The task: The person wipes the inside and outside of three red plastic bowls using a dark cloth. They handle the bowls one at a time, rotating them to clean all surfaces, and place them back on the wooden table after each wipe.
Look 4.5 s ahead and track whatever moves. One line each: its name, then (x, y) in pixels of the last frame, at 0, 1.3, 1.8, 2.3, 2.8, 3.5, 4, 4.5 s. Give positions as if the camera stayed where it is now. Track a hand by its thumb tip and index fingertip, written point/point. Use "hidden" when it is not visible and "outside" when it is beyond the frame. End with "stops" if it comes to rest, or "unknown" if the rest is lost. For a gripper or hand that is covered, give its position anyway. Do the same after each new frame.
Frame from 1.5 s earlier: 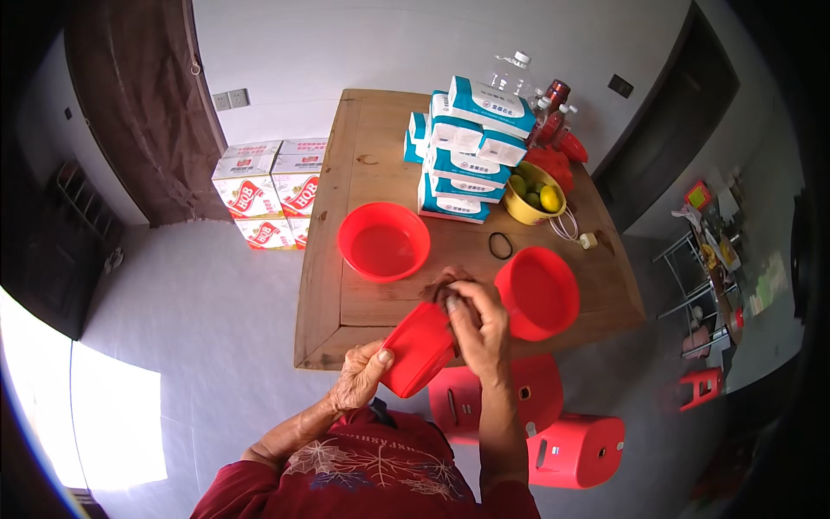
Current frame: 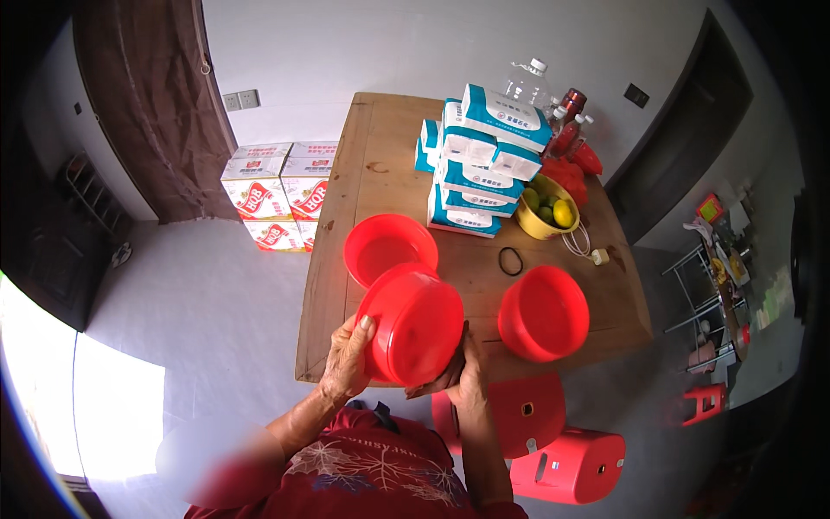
red plastic bowl: (411, 326) (389, 250) stops
red plastic bowl: (547, 311) (547, 311) (547, 311) (545, 314) (559, 302) (449, 293) (445, 347) (440, 338)
dark brown cloth: (441, 376) (463, 326) hidden hidden hidden (488, 337) (463, 309) (441, 324)
left hand: (365, 318)/(384, 313) (443, 307)/(450, 287) (511, 340)/(515, 335) (500, 337)/(506, 330) (543, 326)/(543, 313) (438, 315)/(443, 289) (439, 366)/(447, 355) (443, 391)/(439, 359)
right hand: (469, 332)/(456, 321) (452, 341)/(462, 332) (442, 345)/(455, 334) (443, 338)/(453, 332) (449, 336)/(460, 329) (497, 332)/(500, 326) (468, 316)/(473, 303) (429, 356)/(441, 340)

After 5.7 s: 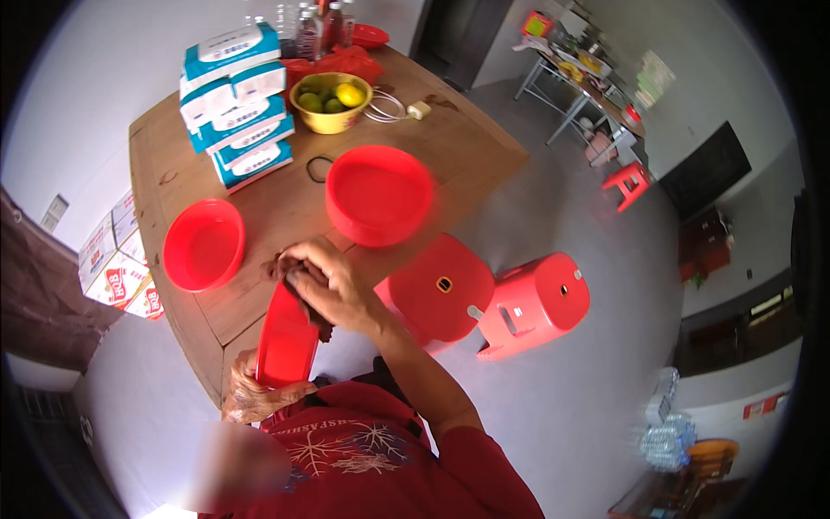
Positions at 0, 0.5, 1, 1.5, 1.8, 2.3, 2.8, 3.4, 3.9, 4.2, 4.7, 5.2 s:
red plastic bowl: (288, 335) (334, 290) (328, 323) (310, 344) (288, 322) (253, 305) (270, 298) (289, 303) (249, 271) (268, 261) (278, 279) (267, 284)
dark brown cloth: (297, 285) (304, 288) (337, 251) (298, 294) (339, 258) (233, 321) (231, 324) (280, 259) (291, 278) (277, 308) (339, 332) (298, 325)
left hand: (311, 394)/(296, 361) (323, 366)/(316, 359) (341, 382)/(336, 367) (338, 377)/(331, 360) (305, 386)/(283, 338) (261, 350)/(252, 334) (226, 334)/(251, 307) (236, 321)/(266, 301) (217, 295)/(246, 270) (217, 296)/(257, 268) (213, 307)/(250, 275) (269, 321)/(241, 286)
right hand: (292, 277)/(290, 261) (309, 339)/(308, 306) (347, 251)/(342, 239) (315, 293)/(297, 271) (344, 246)/(327, 230) (266, 351)/(237, 325) (264, 351)/(243, 331) (277, 228)/(265, 215) (297, 300)/(292, 267) (291, 327)/(279, 314) (351, 263)/(339, 247) (300, 336)/(288, 332)

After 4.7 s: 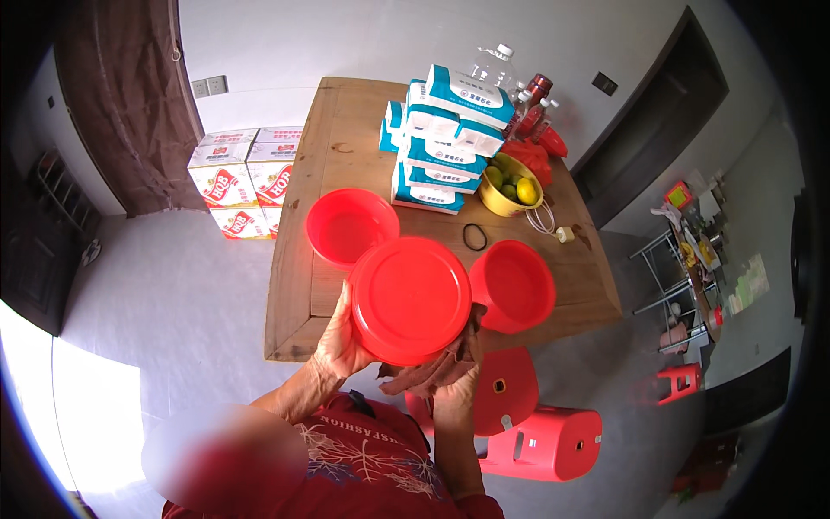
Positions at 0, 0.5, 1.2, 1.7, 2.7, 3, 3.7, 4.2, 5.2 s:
red plastic bowl: (410, 300) (407, 300) (390, 322) (390, 327) (390, 321) (412, 299) (398, 317) (395, 312) (396, 311)
dark brown cloth: (427, 371) (408, 346) (417, 295) (367, 360) (379, 346) (399, 330) (422, 305) (391, 280) (372, 311)
left hand: (342, 282)/(386, 281) (397, 328)/(376, 283) (370, 337)/(352, 284) (361, 339)/(349, 292) (354, 321)/(353, 279) (390, 342)/(362, 266) (363, 324)/(352, 283) (354, 321)/(359, 293) (356, 317)/(363, 295)
right hand: (475, 327)/(472, 309) (401, 354)/(399, 345) (425, 298)/(429, 278) (368, 371)/(367, 356) (384, 375)/(379, 360) (398, 354)/(398, 344) (427, 328)/(428, 317) (392, 310)/(394, 286) (380, 341)/(373, 318)

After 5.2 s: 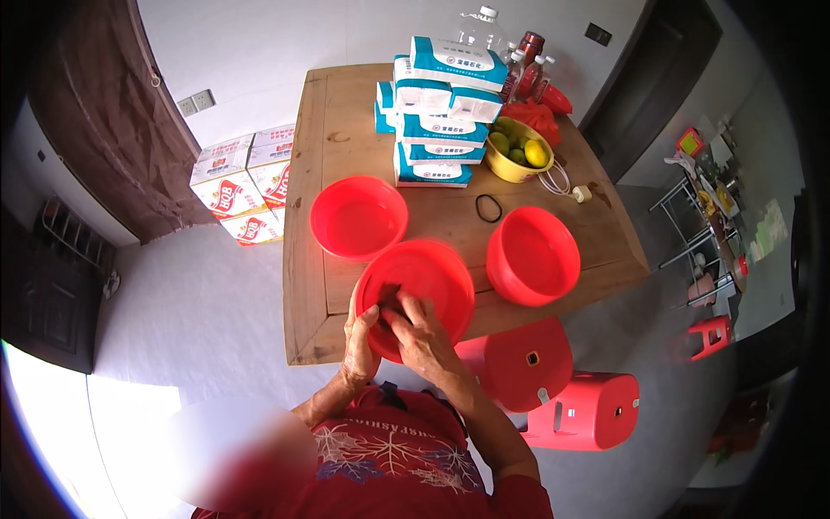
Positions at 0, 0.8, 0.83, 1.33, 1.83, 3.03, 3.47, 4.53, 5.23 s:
red plastic bowl: (415, 297) (409, 300) (409, 301) (418, 293) (418, 281) (409, 289) (412, 296) (397, 271) (398, 286)
dark brown cloth: (390, 301) (380, 333) (384, 336) (400, 324) (419, 314) (372, 334) (420, 307) (378, 309) (398, 313)
left hand: (373, 310)/(379, 285) (361, 300)/(368, 275) (364, 301)/(365, 270) (389, 302)/(367, 260) (384, 297)/(361, 253) (367, 307)/(372, 294) (379, 305)/(377, 296) (387, 311)/(367, 278) (372, 309)/(365, 290)
right hand: (402, 331)/(392, 308) (401, 351)/(393, 345) (405, 354)/(397, 348) (409, 349)/(411, 342) (428, 334)/(429, 332) (376, 355)/(364, 322) (427, 338)/(416, 317) (387, 336)/(383, 323) (402, 340)/(396, 322)

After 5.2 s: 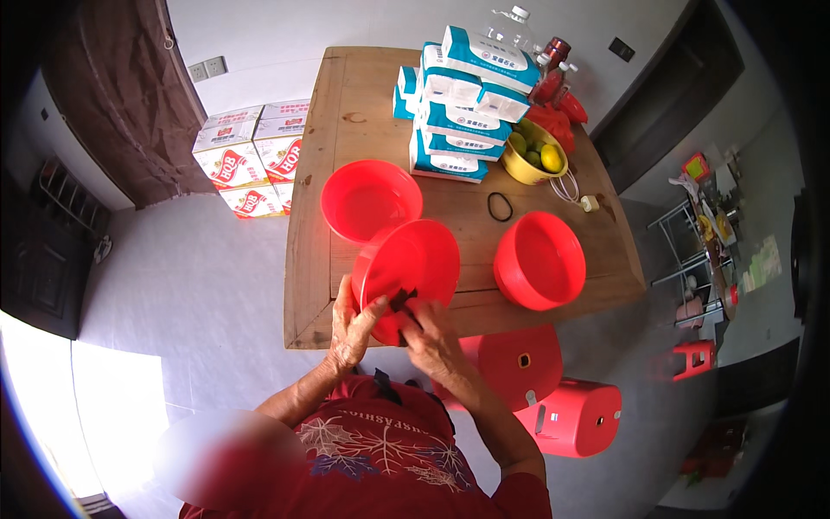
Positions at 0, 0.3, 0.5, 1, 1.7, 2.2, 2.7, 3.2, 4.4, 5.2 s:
red plastic bowl: (407, 276) (413, 281) (407, 291) (402, 278) (408, 300) stops
dark brown cloth: (403, 304) (381, 333) (412, 307) (381, 321) (445, 271) (414, 272) (397, 316) (386, 282) (413, 254) (414, 271)
left hand: (381, 298)/(374, 278) (380, 300)/(375, 281) (379, 289)/(373, 263) (376, 307)/(368, 283) (376, 301)/(382, 290) (376, 296)/(374, 270) (374, 292)/(374, 273) (367, 280)/(379, 269) (376, 286)/(385, 276) (378, 295)/(385, 273)
right hand: (404, 332)/(400, 313) (380, 349)/(376, 325) (422, 333)/(423, 330) (381, 344)/(378, 327) (451, 293)/(453, 276) (412, 306)/(418, 275) (405, 340)/(402, 323) (394, 309)/(384, 284) (417, 266)/(417, 251) (427, 280)/(425, 274)

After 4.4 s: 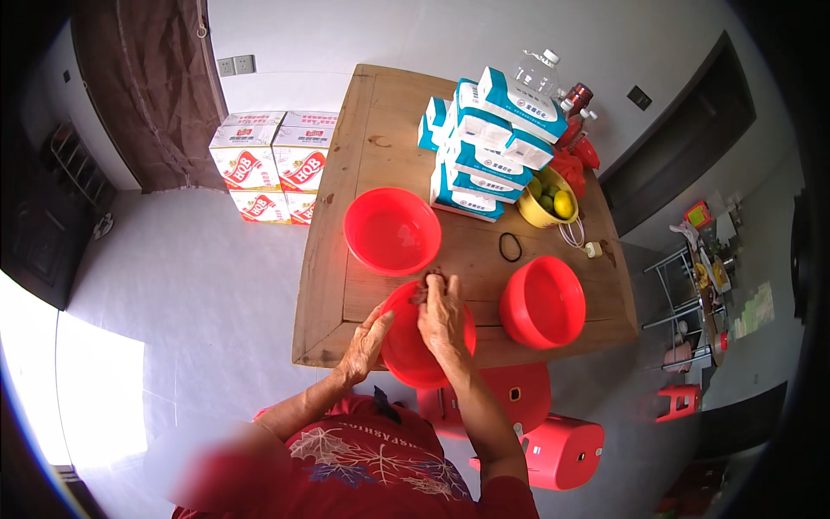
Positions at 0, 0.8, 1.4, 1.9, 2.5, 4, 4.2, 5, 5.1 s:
red plastic bowl: (424, 333) (422, 334) (431, 339) (429, 339) (425, 339) (394, 232) stops
dark brown cloth: (427, 285) (425, 302) (407, 327) (415, 373) (484, 338) (472, 322) (473, 322) (466, 318) (465, 318)
left hand: (388, 313)/(396, 303) (390, 321)/(397, 301) (387, 314)/(396, 302) (393, 320)/(398, 303) (386, 338)/(383, 305) (371, 221)/(361, 197) (457, 256)/(455, 250) (517, 268)/(507, 258) (515, 268)/(504, 258)
right hand: (429, 297)/(431, 283) (437, 311)/(436, 305) (407, 316)/(403, 313) (430, 385)/(420, 381) (475, 343)/(482, 330) (468, 341)/(477, 326) (465, 341)/(474, 325) (455, 338)/(466, 323) (454, 338)/(465, 323)

